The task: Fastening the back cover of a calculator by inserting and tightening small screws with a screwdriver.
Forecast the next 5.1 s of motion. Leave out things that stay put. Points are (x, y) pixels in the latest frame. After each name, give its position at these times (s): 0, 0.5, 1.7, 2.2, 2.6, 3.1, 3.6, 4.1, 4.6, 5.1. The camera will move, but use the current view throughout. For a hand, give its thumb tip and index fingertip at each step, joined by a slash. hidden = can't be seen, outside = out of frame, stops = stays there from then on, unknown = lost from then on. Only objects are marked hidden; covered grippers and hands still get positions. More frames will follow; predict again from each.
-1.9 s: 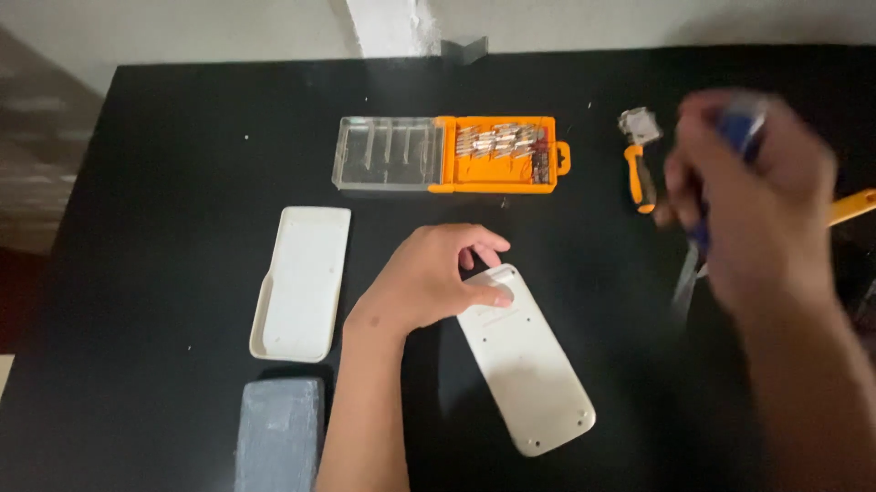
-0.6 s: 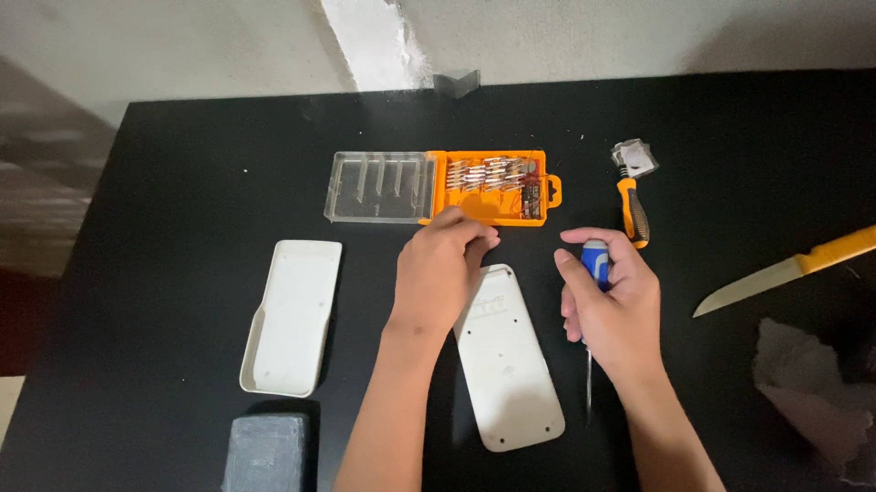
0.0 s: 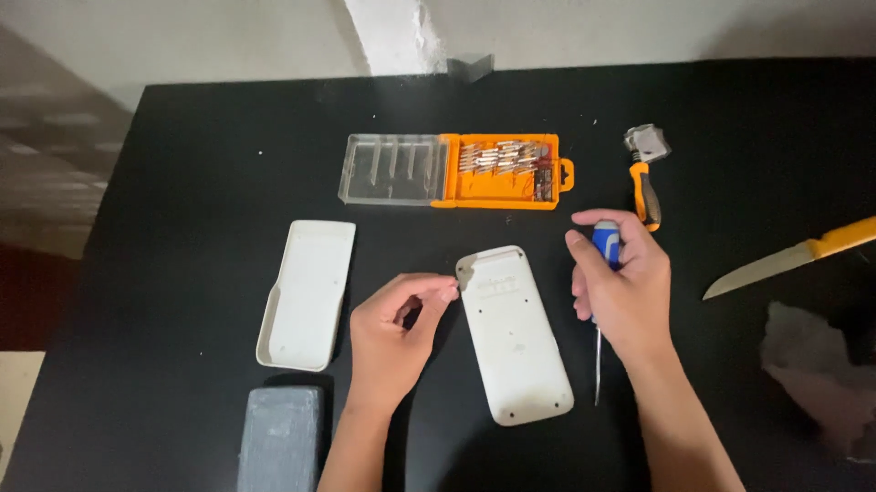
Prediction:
white calculator: (513, 335) (513, 335) (513, 335) (513, 335) (513, 335) (513, 335) (513, 335) (513, 335) (515, 333) (540, 340)
blue-handled screwdriver: (602, 301) (603, 301) (601, 301) (601, 301) (600, 301) (600, 301) (602, 300) (601, 301) (607, 295) (594, 282)
tiny dark screw: (456, 284) (456, 308) (487, 313) (474, 316) (476, 317) (477, 321) stops
left hand: (448, 287)/(456, 280) (458, 292)/(467, 295) (482, 309)/(491, 306) (466, 303)/(482, 293) (470, 307)/(481, 294) (480, 307)/(485, 294) (469, 298)/(478, 288) (482, 302)/(480, 289) (503, 344)/(489, 289) (526, 349)/(514, 294)
right hand: (575, 234)/(575, 218) (574, 237)/(573, 220) (570, 236)/(569, 220) (568, 237)/(570, 221) (568, 238)/(570, 222) (568, 238)/(569, 222) (572, 235)/(569, 219) (571, 236)/(570, 218) (587, 225)/(582, 212) (530, 319)/(544, 258)

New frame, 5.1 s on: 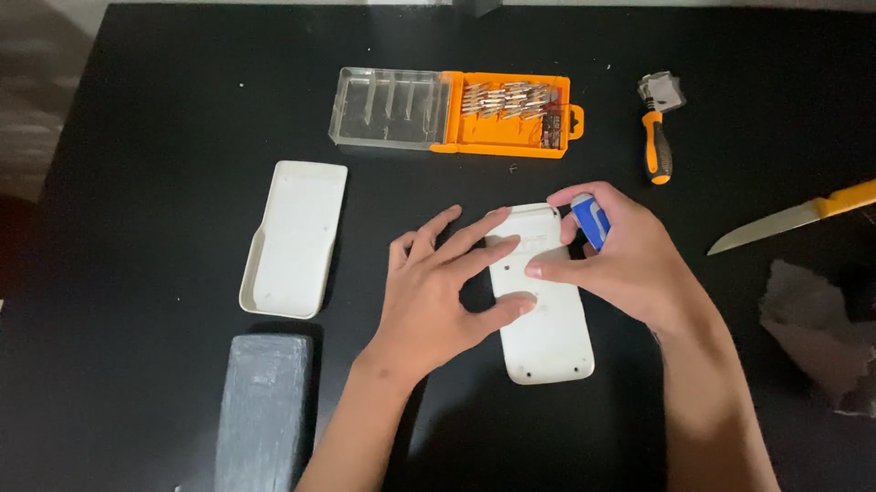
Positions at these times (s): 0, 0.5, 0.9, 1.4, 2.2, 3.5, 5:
blue-handled screwdriver: (600, 235) (589, 229) (592, 229) (689, 218) (613, 219) (558, 237) (551, 229)
left hand: (527, 301)/(516, 245) (534, 304)/(521, 247) (535, 305)/(520, 252) (535, 301)/(524, 251) (539, 303)/(528, 249) (544, 305)/(531, 248) (566, 271)/(555, 222)
right hand: (532, 272)/(547, 211) (513, 264)/(554, 211) (516, 250)/(553, 207) (839, 138)/(735, 180) (691, 147)/(623, 198) (573, 208)/(573, 186) (535, 229)/(556, 187)

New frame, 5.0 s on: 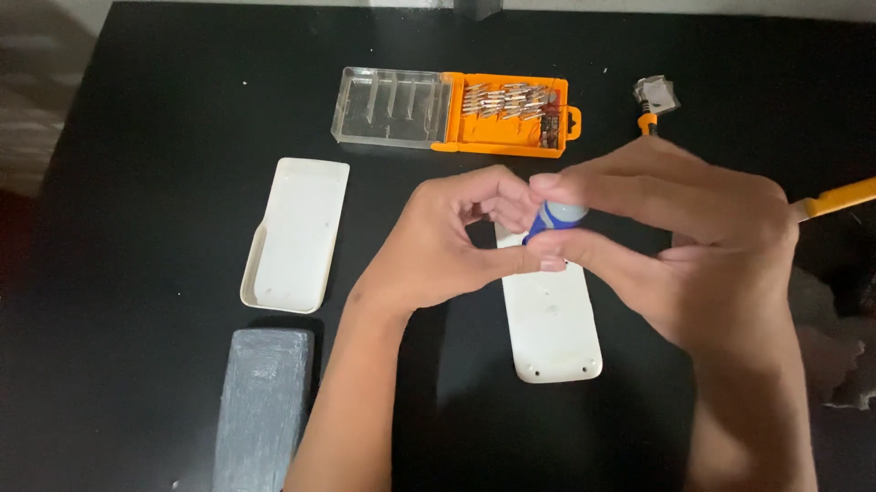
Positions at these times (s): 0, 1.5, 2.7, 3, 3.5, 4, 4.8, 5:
blue-handled screwdriver: (546, 225) (553, 224) (549, 226) (551, 226) (547, 223) (549, 224) (540, 244) (534, 239)
left hand: (560, 267)/(550, 219) (562, 270)/(567, 180) (553, 264)/(552, 185) (551, 284)/(561, 204) (547, 273)/(552, 207) (542, 250)/(564, 223) (521, 310)/(522, 211) (520, 312)/(528, 212)
right hand: (531, 225)/(550, 184) (549, 235)/(591, 191) (512, 254)/(537, 202) (541, 229)/(564, 194) (542, 234)/(571, 193) (540, 227)/(553, 201) (554, 250)/(535, 245) (535, 260)/(542, 235)

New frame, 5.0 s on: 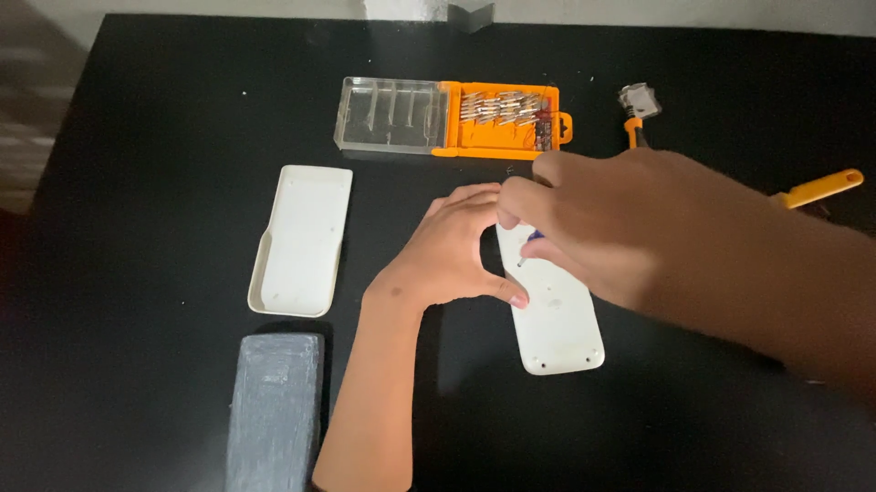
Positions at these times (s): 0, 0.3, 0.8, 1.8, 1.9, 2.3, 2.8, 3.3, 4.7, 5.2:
white calculator: (549, 288) (547, 289) (554, 290) (572, 295) (577, 289) (566, 293) (565, 299) (559, 297) (555, 308) (553, 311)
blue-handled screwdriver: (538, 236) (552, 221) (679, 180) (658, 325) (659, 319) (654, 327) (644, 314) (646, 319) (626, 276) (642, 294)
tiny dark screw: (512, 171) (512, 171) (512, 171) (512, 171) (512, 171) (512, 171) (512, 171) (512, 171) hidden (574, 269)
left hand: (524, 308)/(527, 213) (521, 308)/(533, 221) (529, 312)/(538, 209) (556, 266)/(551, 254) (558, 271)/(550, 263) (540, 270)/(535, 264) (532, 274)/(524, 275) (530, 272)/(519, 268) (506, 175)/(501, 178) (560, 276)/(565, 272)
right hand: (540, 255)/(545, 232) (522, 228)/(542, 201) (633, 153)/(669, 158) (603, 265)/(598, 244) (605, 258)/(604, 240) (592, 261)/(592, 264) (588, 266)/(587, 272) (585, 267)/(586, 264) (570, 272)/(575, 270) (590, 256)/(585, 256)

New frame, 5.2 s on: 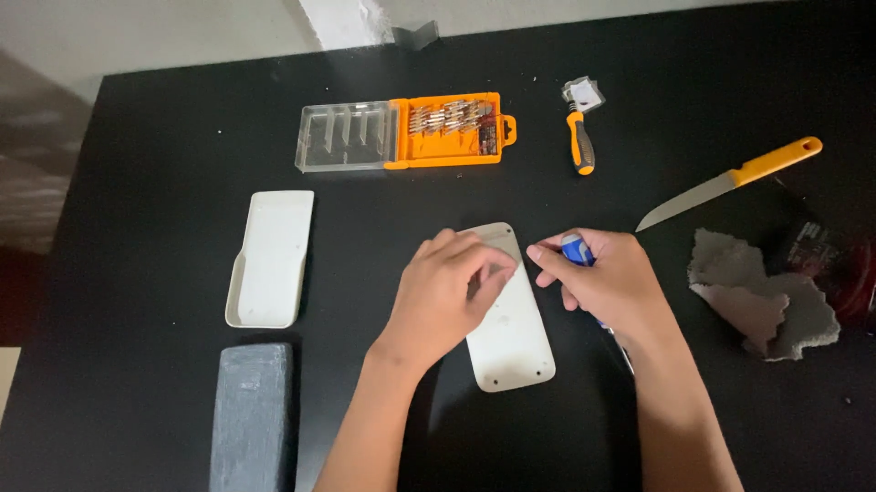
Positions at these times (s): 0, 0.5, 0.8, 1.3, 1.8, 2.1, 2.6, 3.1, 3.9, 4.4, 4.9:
blue-handled screwdriver: (593, 284) (591, 287) (591, 287) (590, 290) (601, 299) (645, 264) (626, 242) (619, 242) (613, 244) (606, 251) (607, 251)
left hand: (506, 274)/(510, 269) (505, 280)/(510, 274) (502, 282)/(508, 275) (501, 288)/(511, 278) (502, 288)/(512, 269) (509, 293)/(506, 262) (512, 301)/(509, 260) stops
right hand: (536, 251)/(539, 251) (535, 249)/(536, 254) (535, 250)/(535, 254) (535, 252)/(533, 256) (554, 224)/(548, 243) (735, 172)/(692, 214) (753, 186)/(689, 221) (739, 189)/(675, 225) (729, 187)/(669, 224) (719, 197)/(660, 231) (723, 198)/(662, 231)

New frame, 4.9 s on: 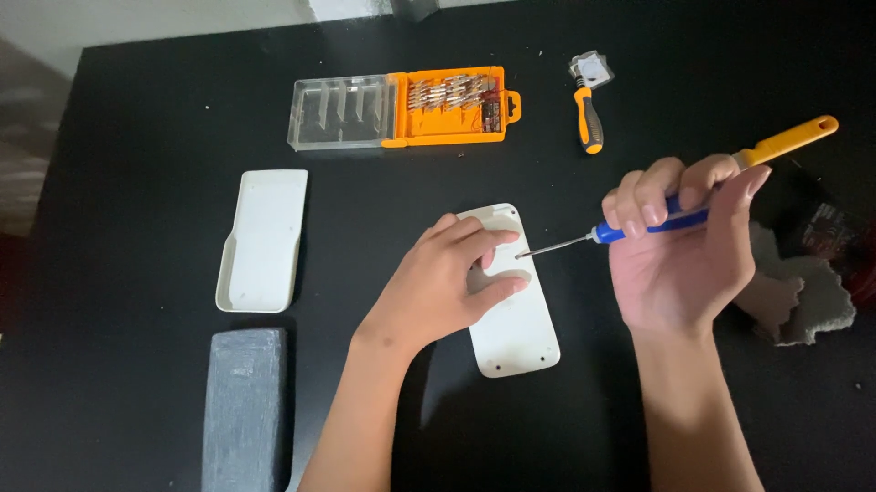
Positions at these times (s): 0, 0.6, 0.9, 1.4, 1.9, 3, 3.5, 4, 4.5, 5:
blue-handled screwdriver: (627, 230) (623, 230) (597, 229) (564, 214) (561, 210) (550, 215) (540, 207) (545, 210) (539, 212) (535, 208)
left hand: (522, 283)/(516, 241) (521, 282)/(517, 240) (523, 282)/(521, 246) (521, 283)/(522, 250) (525, 281)/(517, 248) (535, 248)/(536, 239) (539, 250)/(528, 240) (539, 254)/(532, 237) (534, 251)/(538, 237) (531, 247)/(533, 239)
right hand: (756, 171)/(687, 208) (749, 175)/(681, 212) (626, 187)/(613, 207) (567, 172)/(564, 202) (565, 171)/(561, 197) (553, 201)/(532, 165) (537, 203)/(515, 142) (522, 225)/(529, 161) (512, 236)/(524, 179) (529, 204)/(523, 161)

